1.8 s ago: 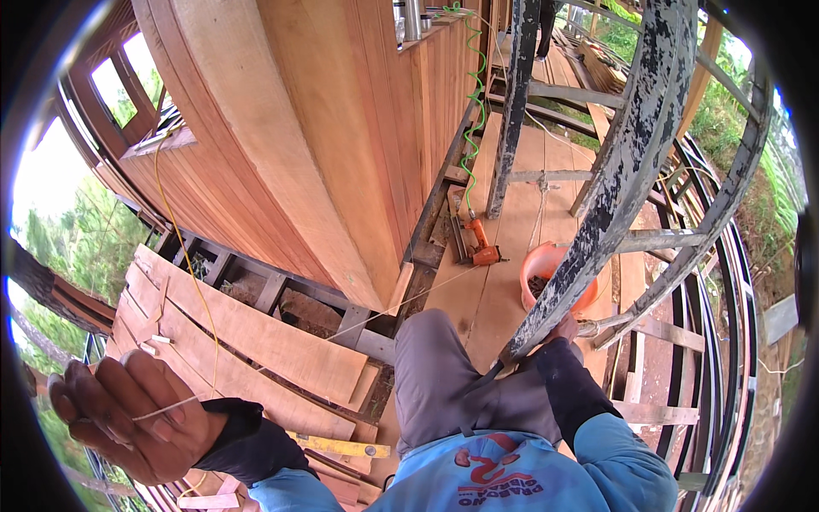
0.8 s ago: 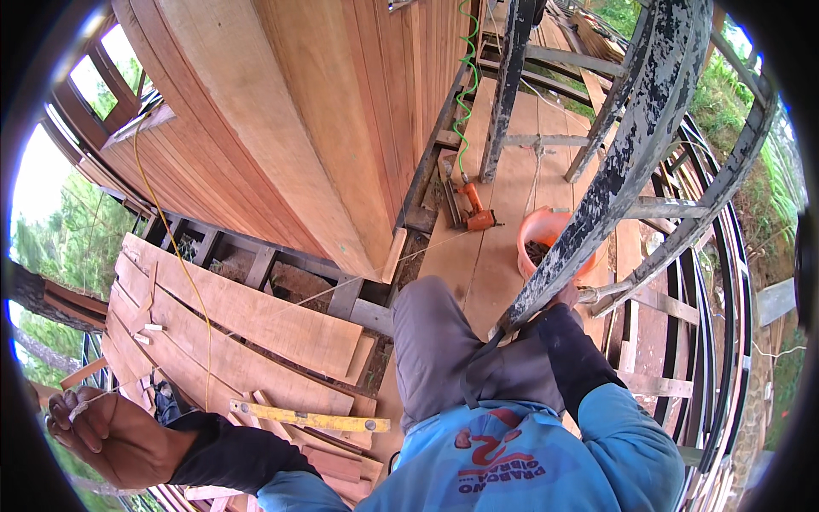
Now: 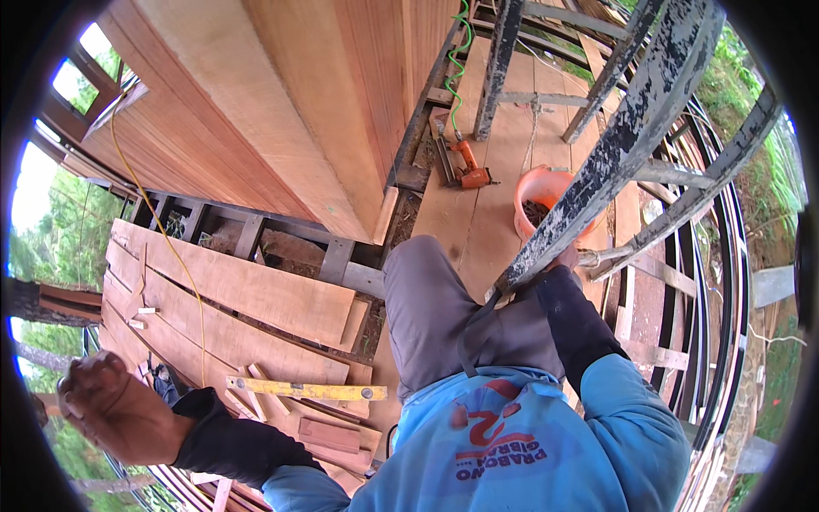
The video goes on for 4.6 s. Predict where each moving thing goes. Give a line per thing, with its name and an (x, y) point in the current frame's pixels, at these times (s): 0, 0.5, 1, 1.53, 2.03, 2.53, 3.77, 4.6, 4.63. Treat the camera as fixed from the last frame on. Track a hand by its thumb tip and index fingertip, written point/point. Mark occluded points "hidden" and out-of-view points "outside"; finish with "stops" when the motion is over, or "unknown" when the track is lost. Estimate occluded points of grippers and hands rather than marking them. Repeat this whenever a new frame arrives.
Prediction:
left hand: (79, 408)/(80, 387) (298, 251)/(305, 253) (435, 327)/(435, 332) (420, 322)/(422, 328) (424, 330)/(423, 337) (401, 395)/(398, 412) unknown
right hand: (548, 237)/(549, 237) (545, 236)/(547, 236) (550, 237)/(551, 237) (547, 241)/(552, 239) (550, 241)/(555, 242) (560, 280)/(557, 267) (541, 376)/(542, 373) (527, 421)/(531, 416) (525, 431)/(529, 425)

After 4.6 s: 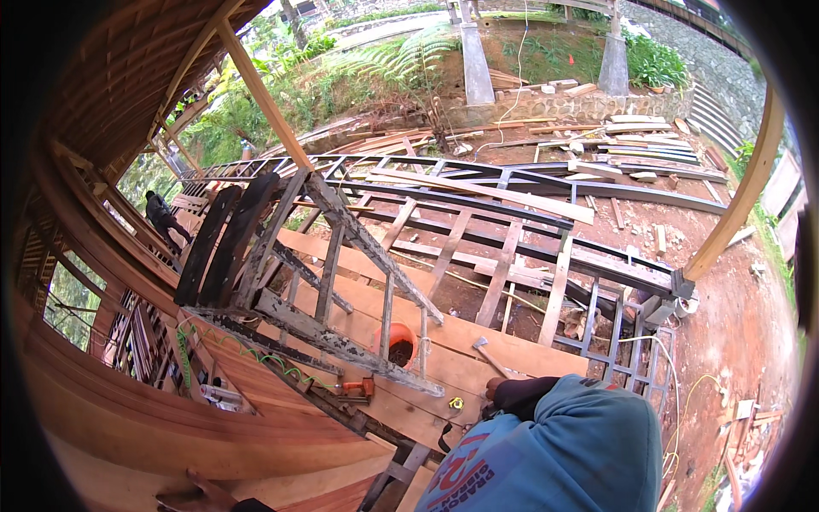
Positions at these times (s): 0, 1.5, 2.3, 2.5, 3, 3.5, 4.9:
left hand: (185, 471)/(159, 498) (181, 470)/(153, 501) (224, 356)/(176, 371) (244, 270)/(206, 269) (241, 289)/(219, 299) (263, 281)/(241, 290) (340, 163)/(331, 161)
right hand: (491, 402)/(491, 397) (492, 402)/(498, 397) (520, 370)/(522, 367) (536, 340)/(538, 342) (578, 329)/(580, 329) (549, 294)/(550, 297) (472, 228)/(476, 231)

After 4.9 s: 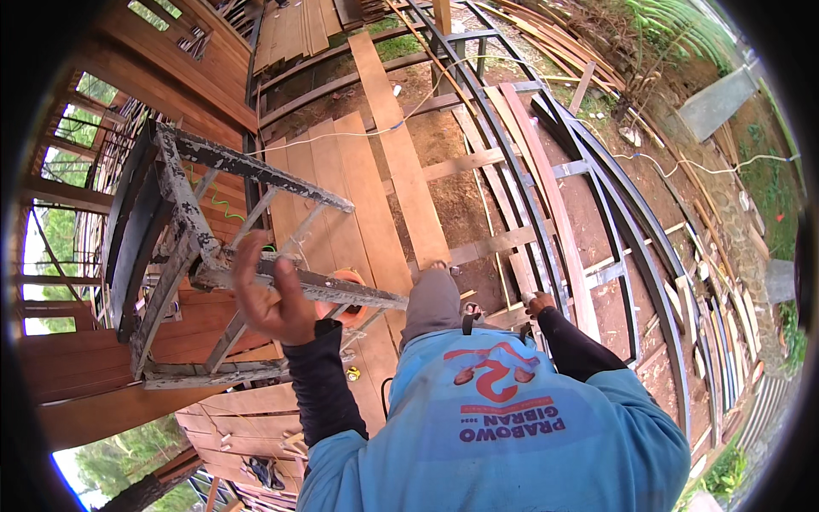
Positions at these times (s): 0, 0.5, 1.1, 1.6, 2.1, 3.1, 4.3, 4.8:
left hand: (278, 256)/(261, 242) (373, 170)/(366, 168) (317, 133)/(311, 138) (284, 131)/(280, 137) (238, 109)/(236, 114) (226, 93)/(224, 97) (223, 103)/(224, 107) (230, 96)/(231, 101)
right hand: (522, 297)/(523, 299) (481, 218)/(486, 221) (440, 167)/(444, 163) (372, 102)/(378, 105) (334, 105)/(340, 106) (305, 85)/(310, 86) (282, 94)/(286, 97) (299, 94)/(304, 94)

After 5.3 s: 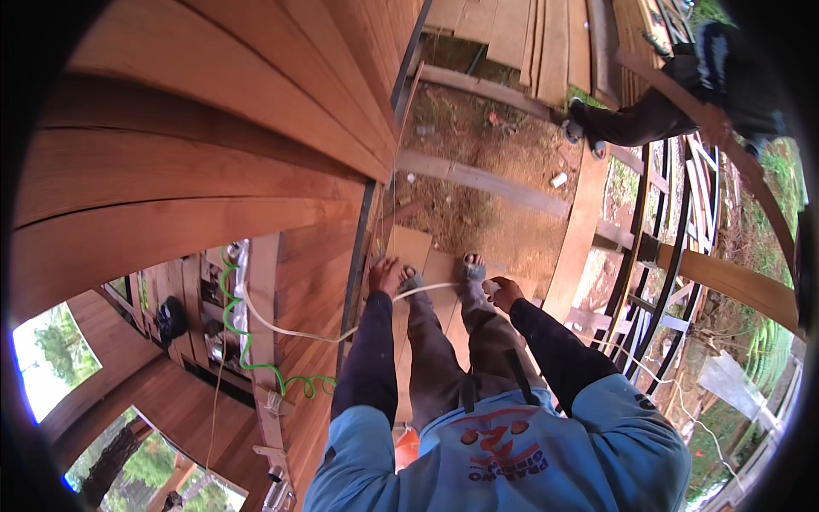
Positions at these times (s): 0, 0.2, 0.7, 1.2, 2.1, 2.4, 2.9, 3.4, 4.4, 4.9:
left hand: (401, 260)/(401, 265) (396, 244)/(392, 247) (380, 187)/(374, 184) (368, 187)/(374, 186) (390, 221)/(389, 224) (396, 224)/(395, 224) (421, 237)/(418, 230) (385, 190)/(381, 186) (378, 174)/(380, 171) (381, 189)/(376, 184)
right hand: (490, 290)/(485, 283) (470, 289)/(469, 293) (416, 214)/(415, 217) (431, 207)/(429, 209) (422, 209)/(418, 210) (422, 215)/(419, 215) (408, 211)/(406, 210) (406, 214)/(402, 218) (406, 209)/(402, 210) (416, 209)/(413, 214)

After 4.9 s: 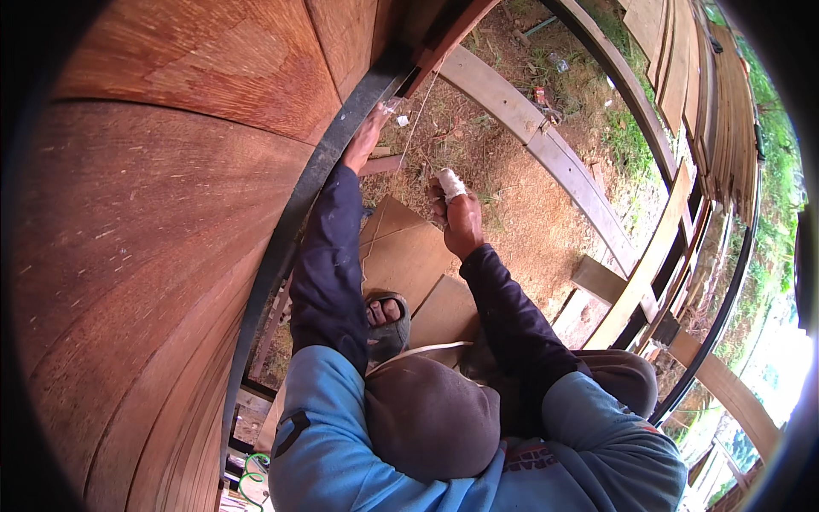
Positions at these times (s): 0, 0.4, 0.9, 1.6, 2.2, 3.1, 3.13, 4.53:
left hand: (380, 107)/(370, 98) (375, 122)/(373, 121) (365, 152)/(356, 155) (369, 142)/(366, 133) (346, 129)/(344, 128) (359, 144)/(355, 138) (359, 144)/(355, 140) (342, 147)/(348, 151)
right hand: (447, 177)/(434, 184) (464, 181)/(455, 181) (444, 201)/(431, 195) (438, 198)/(425, 195) (444, 196)/(437, 205) (470, 172)/(464, 190) (468, 174)/(462, 191) (512, 159)/(500, 183)

